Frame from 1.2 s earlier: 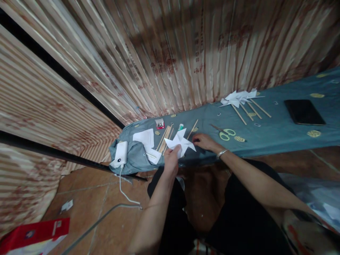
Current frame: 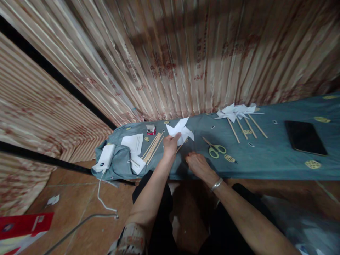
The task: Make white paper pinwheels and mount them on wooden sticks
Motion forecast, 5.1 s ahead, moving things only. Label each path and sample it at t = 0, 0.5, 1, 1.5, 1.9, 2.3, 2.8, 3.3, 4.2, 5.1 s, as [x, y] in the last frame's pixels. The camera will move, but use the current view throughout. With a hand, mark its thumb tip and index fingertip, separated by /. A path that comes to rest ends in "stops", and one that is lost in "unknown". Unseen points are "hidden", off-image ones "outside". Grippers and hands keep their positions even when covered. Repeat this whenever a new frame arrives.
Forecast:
white paper pinwheel: [180, 132] [175, 134] [181, 138] [182, 140] [182, 141] [182, 141] [182, 142] stops
left hand: [182, 132]/[181, 134] [176, 136]/[176, 137] [182, 141]/[182, 142] [185, 143]/[184, 143] [184, 143]/[184, 144] [184, 143]/[183, 144] [183, 144]/[184, 147] [183, 144]/[184, 147] stops
right hand: [190, 160]/[188, 164] [187, 158]/[184, 161] [184, 145]/[184, 144] [185, 144]/[185, 143] [184, 144]/[187, 143] [183, 144]/[186, 144] [183, 146]/[186, 144] stops

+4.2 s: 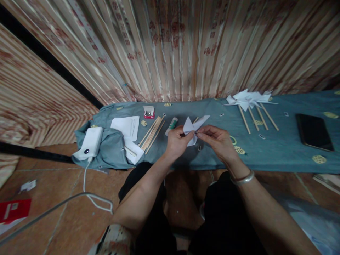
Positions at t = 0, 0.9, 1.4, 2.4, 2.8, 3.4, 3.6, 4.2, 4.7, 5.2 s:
white paper pinwheel: [193, 130] [194, 132] [190, 131] stops
left hand: [194, 132]/[193, 136] [199, 135]/[195, 135] [194, 135]/[191, 135] [191, 137]/[187, 140] [191, 138]/[187, 138] [191, 136]/[187, 134] stops
right hand: [197, 134]/[198, 133] [196, 136]/[198, 136] [201, 128]/[198, 127] [188, 138]/[191, 137] [188, 138]/[191, 136] [188, 136]/[191, 134] [188, 135]/[191, 133] [188, 136]/[194, 134] [189, 135]/[192, 133] [187, 135]/[189, 135]

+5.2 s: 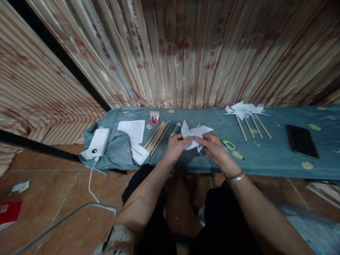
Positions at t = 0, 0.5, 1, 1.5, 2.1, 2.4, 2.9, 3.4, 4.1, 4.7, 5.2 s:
white paper pinwheel: [194, 135] [208, 130] [213, 137] [204, 143] [210, 136] [212, 136] [215, 136] stops
wooden stick: [198, 127] [198, 127] [193, 132] [206, 131] [218, 128] [219, 130] [220, 132] hidden hidden hidden hidden
left hand: [196, 137]/[193, 138] [186, 126]/[191, 134] [190, 138]/[193, 134] [200, 139]/[199, 138] [204, 144]/[202, 145] [203, 145]/[201, 146] stops
right hand: [193, 137]/[194, 138] [207, 130]/[210, 131] [214, 139]/[213, 137] [205, 146]/[201, 145] [218, 139]/[216, 138] [219, 139]/[218, 138] [222, 139]/[220, 135] stops

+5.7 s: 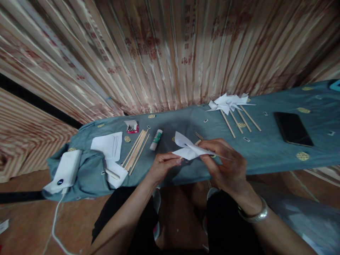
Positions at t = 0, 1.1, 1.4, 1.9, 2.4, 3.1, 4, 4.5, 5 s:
white paper pinwheel: [189, 148] [184, 144] [173, 153] [169, 169] [169, 170] [170, 169] [170, 170] [165, 157] [176, 109]
wooden stick: hidden [170, 176] [164, 189] [170, 210] [174, 213] [178, 207] [179, 208] [177, 212] [191, 153]
small metal thumbtack: [186, 145] hidden hidden hidden hidden hidden hidden [165, 157] [176, 108]
left hand: [184, 161]/[181, 160] [178, 171]/[176, 165] [171, 182]/[169, 177] [174, 202]/[172, 195] [175, 202]/[176, 194] [179, 199]/[184, 199] [180, 199]/[184, 198] [179, 206]/[185, 197] [194, 141]/[197, 142]
right hand: [202, 153]/[196, 150] [183, 147]/[186, 144] [172, 156]/[175, 151] [169, 173]/[176, 167] [172, 171]/[175, 167] [173, 171]/[176, 164] [170, 173]/[177, 166] [195, 138]/[188, 142] [199, 151]/[194, 153]

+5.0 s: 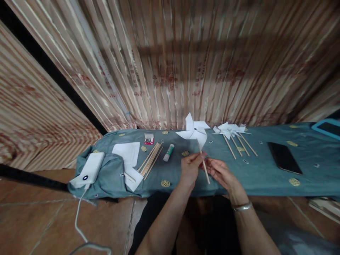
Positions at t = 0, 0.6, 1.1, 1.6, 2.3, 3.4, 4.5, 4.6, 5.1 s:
white paper pinwheel: [194, 130] [189, 136] [206, 150] [202, 147] [201, 146] [204, 147] [222, 165] [221, 164] [206, 165]
wooden stick: [203, 162] [195, 165] [201, 176] [199, 172] [198, 170] [199, 171] [201, 177] [200, 177] [190, 172]
small metal thumbtack: [194, 129] [189, 136] [206, 150] [202, 147] [201, 146] [204, 147] [222, 165] [220, 164] [205, 165]
left hand: [207, 153]/[208, 155] [201, 163]/[198, 161] [205, 180]/[206, 177] [202, 175]/[202, 172] [201, 173]/[202, 171] [201, 175]/[202, 172] [200, 182]/[203, 181] [198, 180]/[201, 180] [202, 178]/[199, 166]
right hand: [209, 162]/[204, 164] [195, 173]/[194, 174] [223, 148]/[221, 147] [213, 156]/[215, 156] [206, 160]/[206, 162] [211, 156]/[209, 161] [231, 153]/[223, 153] [226, 156]/[222, 157] [205, 159]/[204, 158]

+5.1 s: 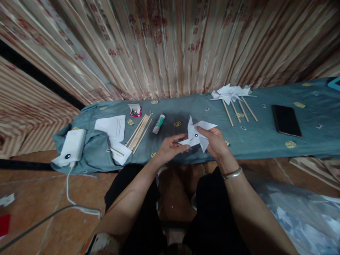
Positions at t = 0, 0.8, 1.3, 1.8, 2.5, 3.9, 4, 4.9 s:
white paper pinwheel: [197, 135] [186, 129] [185, 122] [185, 120] [186, 121] [187, 124] [185, 125] [180, 126]
wooden stick: [180, 143] hidden hidden [172, 143] [172, 144] [171, 140] [172, 141] [171, 148]
small metal thumbtack: [196, 135] [185, 130] [184, 123] [184, 121] [185, 122] [186, 125] [185, 125] [180, 127]
left hand: [192, 148]/[190, 136] [185, 134]/[185, 137] [183, 132]/[183, 128] [183, 132]/[181, 130] [183, 132]/[181, 132] [177, 124]/[178, 124] [170, 120]/[176, 123] [181, 128]/[180, 128]
right hand: [196, 127]/[195, 127] [184, 131]/[186, 128] [184, 123]/[187, 122] [185, 121]/[188, 120] [185, 122]/[187, 122] [186, 126]/[188, 125] stops

